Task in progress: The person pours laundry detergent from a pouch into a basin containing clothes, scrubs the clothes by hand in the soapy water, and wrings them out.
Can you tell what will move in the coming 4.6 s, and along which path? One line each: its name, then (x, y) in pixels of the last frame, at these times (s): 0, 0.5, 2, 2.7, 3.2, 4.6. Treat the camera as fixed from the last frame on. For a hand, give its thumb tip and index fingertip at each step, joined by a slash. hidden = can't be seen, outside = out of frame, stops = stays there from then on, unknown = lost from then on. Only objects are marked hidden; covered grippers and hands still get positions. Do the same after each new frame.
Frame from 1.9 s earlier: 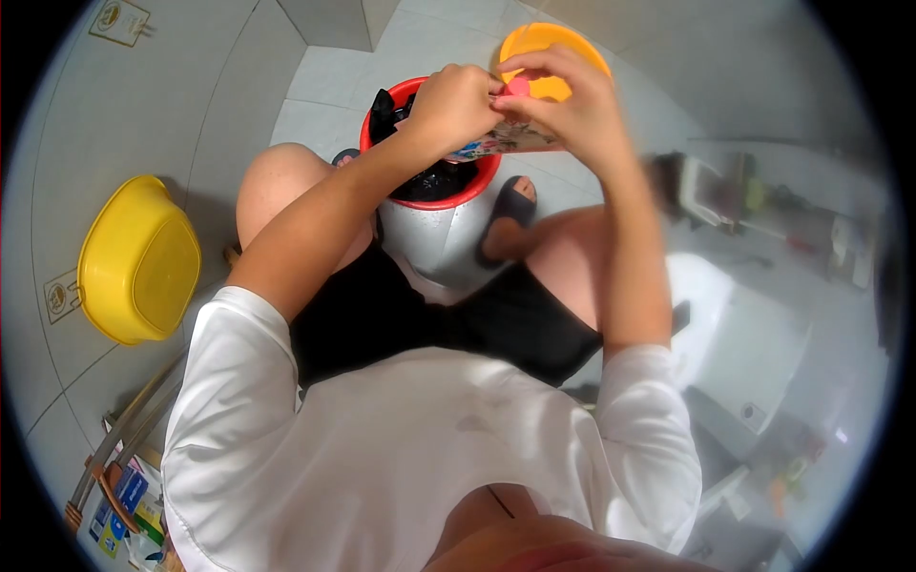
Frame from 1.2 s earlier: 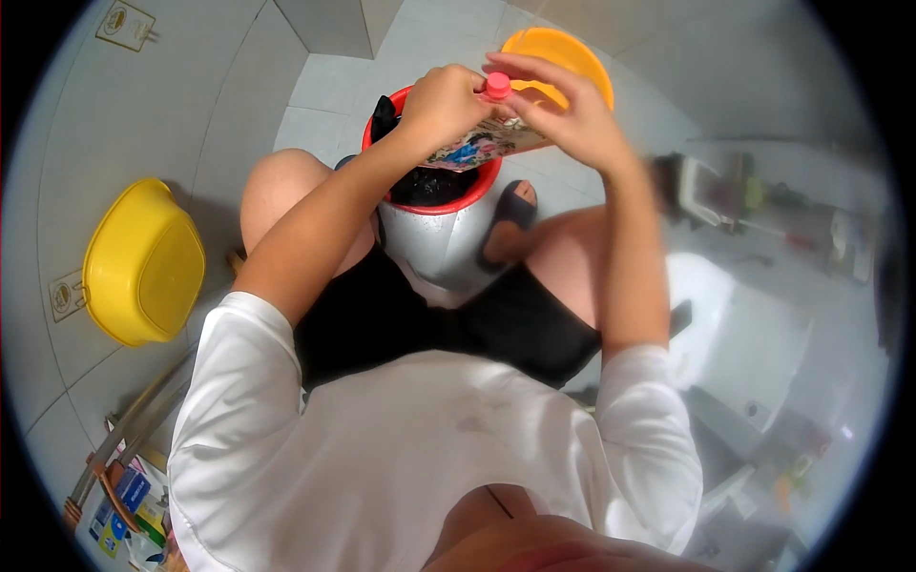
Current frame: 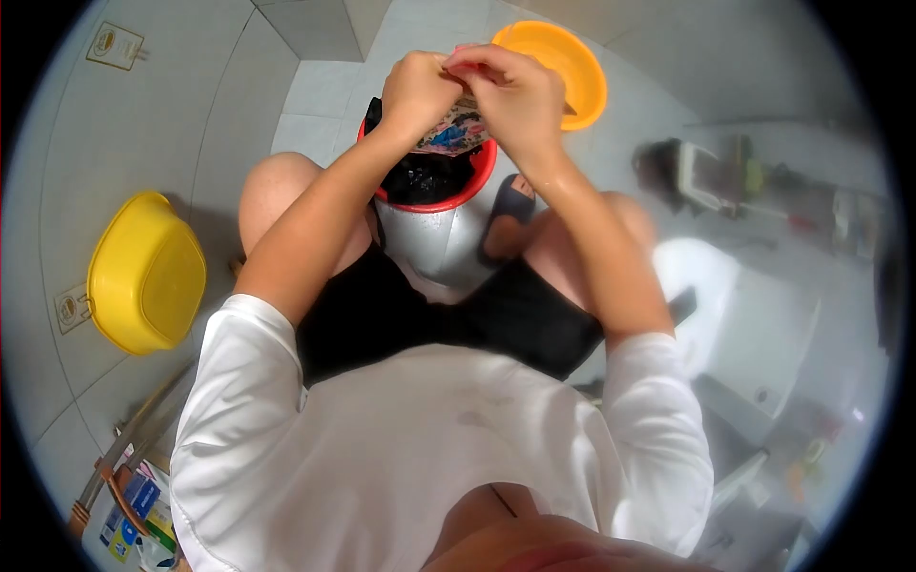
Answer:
pink detergent pouch: (457, 126) (471, 125) (717, 325) (712, 325) (726, 312) (726, 312)
pink screw cap: (461, 57) hidden (762, 281) (760, 297) (763, 312) (763, 312)
wet black clothes: (424, 172) (424, 172) (424, 172) (424, 172) (424, 172) (420, 126)
left hand: (470, 85)/(463, 78) (474, 80)/(469, 75) (745, 316)/(718, 265) (711, 319)/(701, 284) (610, 29)/(614, 29) (407, 144)/(386, 109)
right hand: (457, 72)/(453, 59) (475, 69)/(465, 61) (684, 332)/(698, 337) (681, 328)/(687, 333) (747, 354)/(770, 370) (437, 143)/(442, 106)

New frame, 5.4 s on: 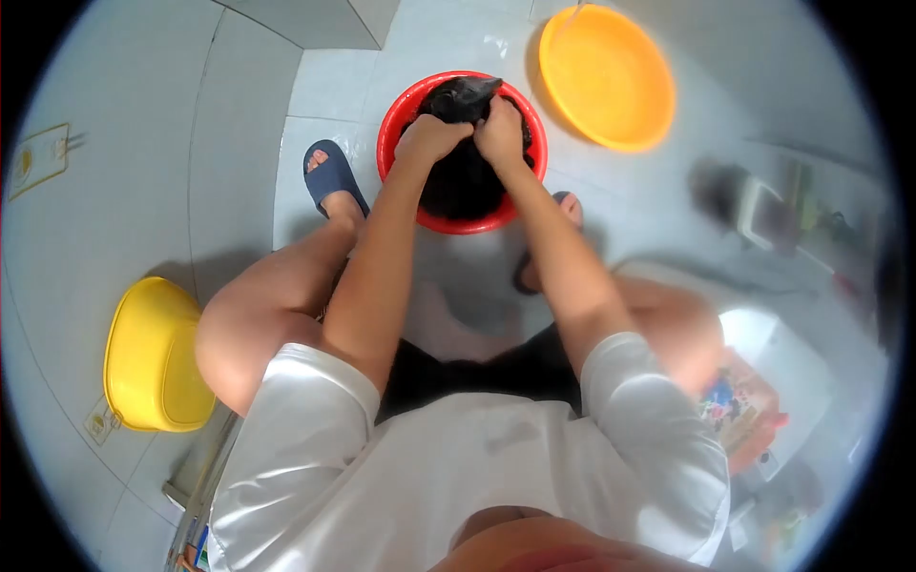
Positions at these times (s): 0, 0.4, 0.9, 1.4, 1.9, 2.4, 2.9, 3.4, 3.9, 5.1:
wet black clothes: (462, 154) (459, 148) (457, 154) (458, 129) (463, 157) (467, 164) (459, 154) (460, 146) (464, 160) (453, 165)
left hand: (466, 125)/(446, 131) (464, 171)/(443, 164) (441, 143)/(431, 146) (399, 114)/(429, 101) (447, 165)/(431, 141) (439, 158)/(416, 133) (403, 126)/(414, 130) (423, 104)/(430, 112) (467, 174)/(439, 139) (450, 149)/(437, 117)
right hand: (482, 116)/(495, 104) (456, 136)/(485, 112) (462, 118)/(477, 106) (474, 112)/(478, 90) (479, 174)/(501, 139) (433, 145)/(445, 105) (433, 118)/(437, 97) (460, 107)/(476, 90) (473, 161)/(490, 119) (462, 113)/(470, 108)

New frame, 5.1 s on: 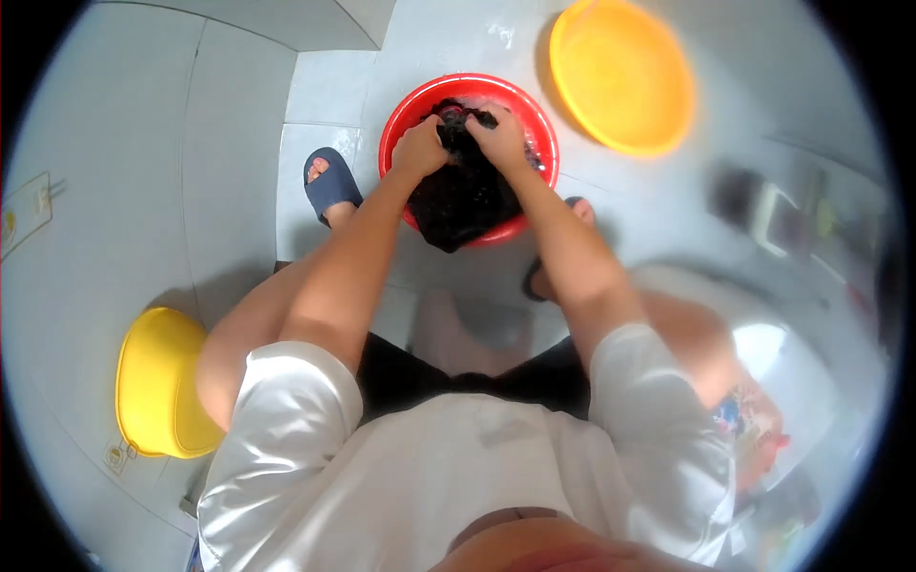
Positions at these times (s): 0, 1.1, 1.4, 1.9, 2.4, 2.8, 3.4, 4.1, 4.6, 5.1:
wet black clothes: (459, 177) (469, 170) (467, 167) (470, 176) (476, 176) (489, 179) (468, 158) (466, 155) (462, 161) (469, 183)
left hand: (456, 159)/(441, 124) (449, 219)/(445, 139) (452, 201)/(437, 132) (446, 171)/(434, 132) (459, 172)/(473, 125) (465, 189)/(461, 152) (441, 196)/(456, 140) (439, 189)/(454, 143) (427, 185)/(416, 168) (440, 162)/(459, 166)
right hand: (468, 121)/(477, 115) (454, 198)/(472, 141) (448, 174)/(471, 125) (468, 159)/(468, 131) (570, 153)/(585, 154) (557, 169)/(556, 171) (458, 208)/(484, 141) (484, 174)/(493, 160) (482, 218)/(472, 208) (444, 204)/(442, 195)

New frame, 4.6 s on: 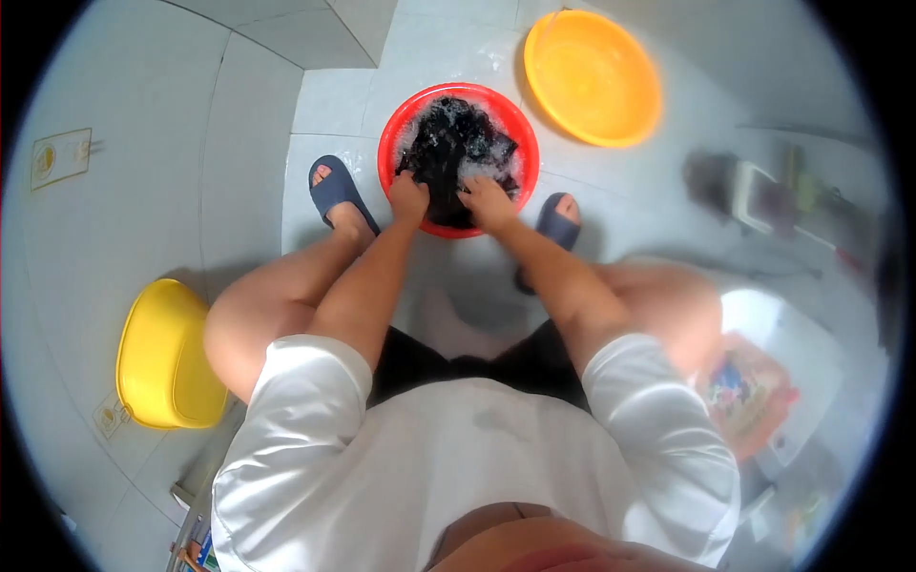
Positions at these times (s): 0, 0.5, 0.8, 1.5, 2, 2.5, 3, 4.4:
wet black clothes: (451, 159) (456, 169) (453, 178) (456, 164) (468, 159) (474, 166) (464, 166) (472, 168)
left hand: (420, 183)/(410, 168) (430, 154)/(447, 160) (426, 139)/(446, 123) (438, 175)/(432, 169) (433, 162)/(417, 141) (427, 162)/(427, 158) (437, 154)/(431, 146) (430, 175)/(422, 168)
right hand: (471, 207)/(461, 199) (433, 184)/(431, 175) (399, 172)/(398, 165) (451, 111)/(456, 98) (429, 161)/(442, 126) (435, 150)/(445, 127) (427, 123)/(425, 117) (426, 130)/(437, 119)

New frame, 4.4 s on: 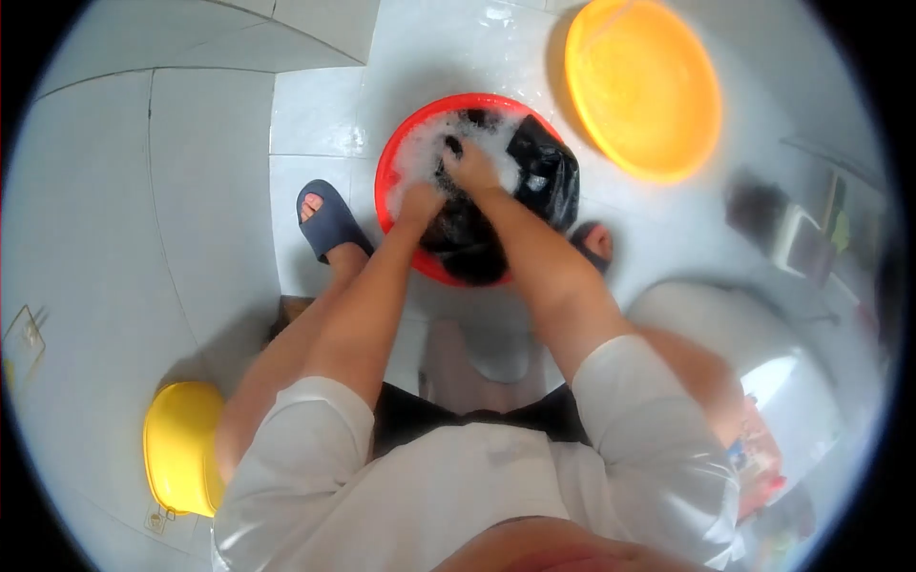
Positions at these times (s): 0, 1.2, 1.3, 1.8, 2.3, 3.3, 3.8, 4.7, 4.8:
wet black clothes: (494, 196) (501, 194) (501, 192) (484, 208) (489, 215) (484, 203) (486, 206) (463, 249) (452, 293)
left hand: (442, 201)/(432, 188) (450, 181)/(440, 154) (451, 180)/(440, 162) (468, 225)/(457, 202) (492, 212)/(471, 178) (469, 187)/(454, 146) (462, 233)/(435, 183) (483, 296)/(458, 254) (481, 300)/(450, 267)
right hand: (436, 153)/(449, 134) (463, 151)/(475, 145) (457, 149)/(472, 144) (465, 151)/(461, 149) (499, 161)/(488, 154) (459, 176)/(467, 163) (485, 289)/(509, 220) (453, 310)/(453, 294) (440, 350)/(432, 330)

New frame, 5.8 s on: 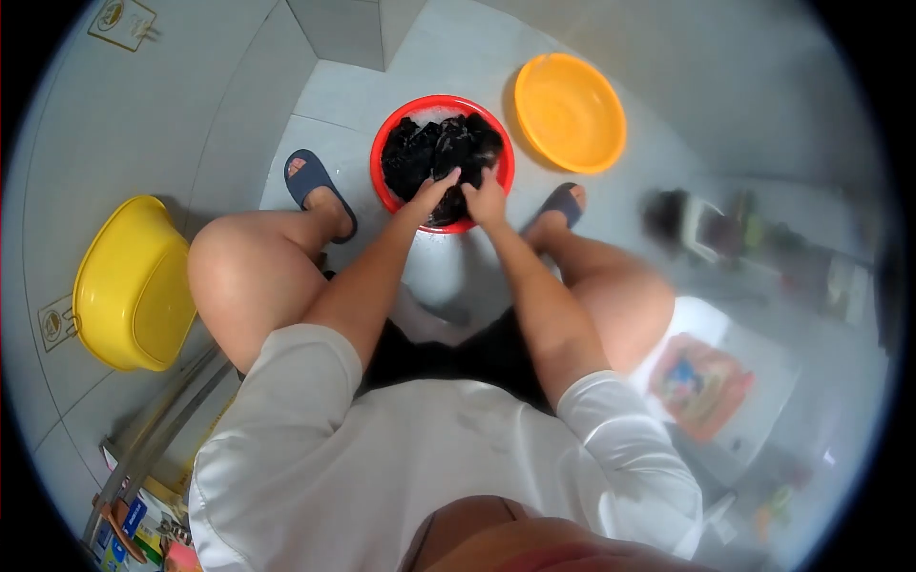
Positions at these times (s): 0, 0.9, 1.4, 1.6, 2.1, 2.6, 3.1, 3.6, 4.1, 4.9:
wet black clothes: (445, 160) (504, 126) (567, 132) (486, 135) (458, 159) (434, 169) (434, 160) (436, 172) (440, 170) (443, 164)
left hand: (456, 168)/(457, 170) (532, 81)/(539, 81) (634, 55)/(641, 83) (521, 16)/(531, 32) (448, 156)/(438, 136) (419, 173)/(411, 161) (417, 158)/(403, 133) (424, 145)/(403, 129) (424, 143)/(421, 146) (440, 191)/(420, 138)
right hand: (465, 183)/(477, 168) (452, 174)/(475, 131) (461, 140)/(490, 103) (488, 134)/(502, 119) (518, 126)/(502, 115) (450, 149)/(464, 129) (418, 158)/(459, 134) (428, 145)/(442, 155) (452, 131)/(447, 143) (456, 135)/(483, 135)

